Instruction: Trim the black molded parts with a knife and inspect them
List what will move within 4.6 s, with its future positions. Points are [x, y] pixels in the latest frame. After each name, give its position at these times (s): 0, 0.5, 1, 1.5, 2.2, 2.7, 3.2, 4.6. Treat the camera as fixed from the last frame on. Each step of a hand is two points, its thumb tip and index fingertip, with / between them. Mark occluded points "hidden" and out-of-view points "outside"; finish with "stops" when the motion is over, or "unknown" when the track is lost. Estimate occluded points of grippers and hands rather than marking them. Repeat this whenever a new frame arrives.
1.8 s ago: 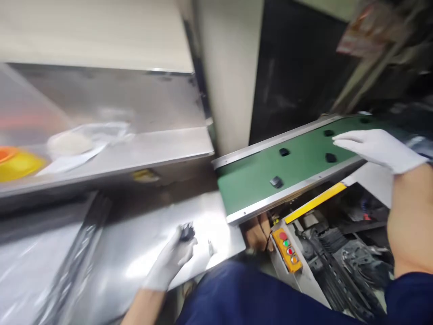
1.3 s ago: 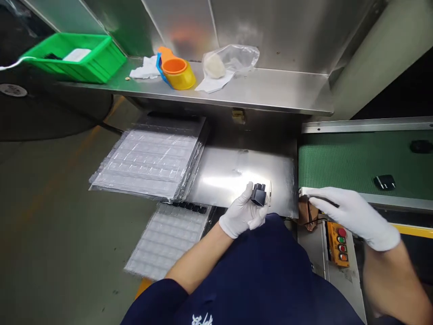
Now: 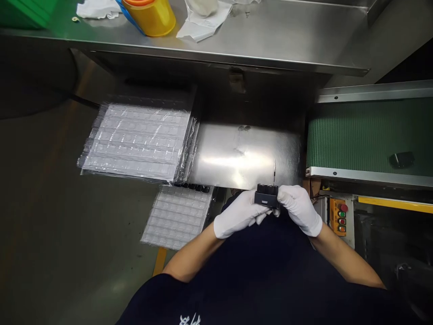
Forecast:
black molded plug housing: [267, 196] [270, 193] [266, 189] [265, 189] [279, 210] [277, 204] [271, 213] [269, 206]
left hand: [277, 204]/[268, 214] [281, 204]/[271, 214] [273, 197]/[268, 209] [271, 198]/[263, 206] [275, 205]/[267, 210] [273, 201]/[269, 208] [268, 199]/[256, 215] [267, 193]/[257, 208]
right hand: [273, 195]/[277, 210] [285, 214]/[308, 219] [295, 182]/[291, 208] [263, 202]/[269, 204] [272, 222]/[272, 205] [283, 211]/[270, 212] [277, 207]/[268, 196] [278, 202]/[266, 200]

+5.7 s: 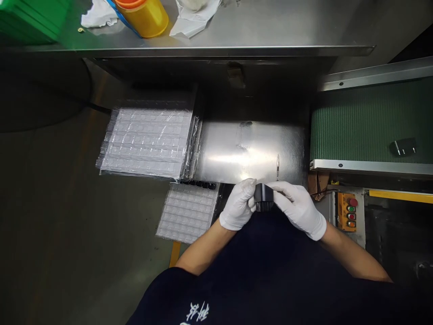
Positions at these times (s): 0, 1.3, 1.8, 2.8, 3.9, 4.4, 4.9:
black molded plug housing: [264, 197] [266, 193] [255, 189] [207, 182] [218, 186] [237, 193] [237, 200]
left hand: [256, 178]/[252, 199] [256, 176]/[256, 197] [245, 174]/[242, 193] [198, 165]/[194, 182] [210, 168]/[216, 192] [227, 175]/[235, 193] unknown
right hand: [268, 192]/[258, 193] [270, 189]/[260, 190] [254, 186]/[249, 188] [216, 185]/[212, 190] [224, 182]/[214, 181] [243, 189]/[231, 187] [255, 199]/[247, 198]

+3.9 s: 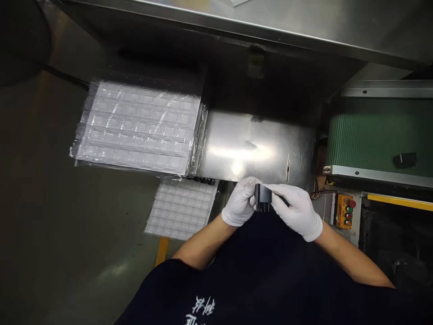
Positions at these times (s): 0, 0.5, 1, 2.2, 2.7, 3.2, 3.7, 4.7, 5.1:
black molded plug housing: [262, 197] [283, 206] [293, 216] [319, 246] [295, 222] [301, 219] [300, 213] [314, 210] [335, 223]
left hand: [256, 178]/[254, 202] [276, 187]/[273, 203] unknown
right hand: [270, 194]/[258, 192] [292, 202]/[280, 199] [310, 215]/[303, 214] [316, 260]/[314, 238] [338, 207]/[328, 203] [299, 234]/[304, 211] [335, 195]/[323, 196] [318, 209]/[311, 208] [342, 216]/[326, 220]

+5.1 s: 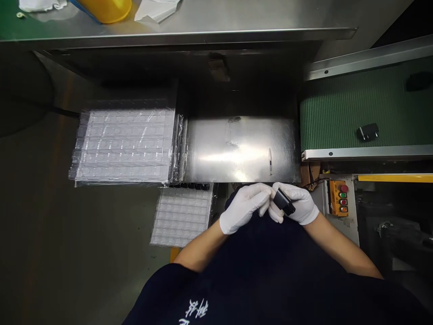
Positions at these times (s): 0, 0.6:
black molded plug housing: [284, 202] [269, 197]
left hand: [270, 189]/[275, 200] [270, 187]/[263, 197]
right hand: [287, 193]/[279, 201] [275, 180]/[277, 197]

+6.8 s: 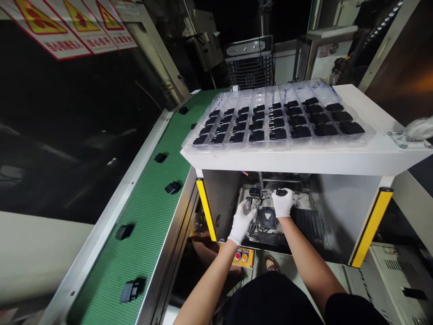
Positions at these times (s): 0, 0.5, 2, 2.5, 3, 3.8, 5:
black molded plug housing: [132, 290] [132, 290] [132, 290] [132, 290] [132, 290] [105, 313] outside
small black molded part: [254, 192] [254, 190] outside outside outside stops
small black molded part: [281, 192] [279, 194] [211, 263] outside outside stops
left hand: [255, 210]/[248, 203] [261, 191]/[256, 188] outside outside outside outside unknown
right hand: [276, 191]/[281, 190] [274, 192]/[280, 192] [194, 300]/[198, 280] outside outside outside/[103, 315] unknown

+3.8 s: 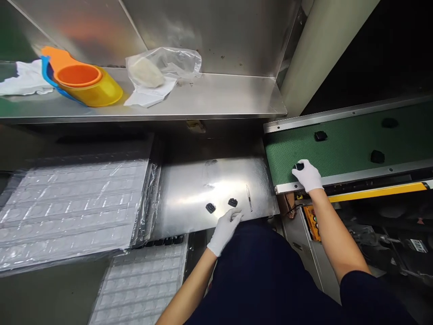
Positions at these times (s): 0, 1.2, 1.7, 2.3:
black molded plug housing: [299, 167] [226, 229] [234, 231] [300, 259]
slim metal trimming knife: [249, 197] [249, 197] [254, 201] [299, 245]
left hand: [242, 213]/[242, 212] [236, 232]/[239, 228] [249, 237]/[247, 224] [325, 277]/[313, 264]

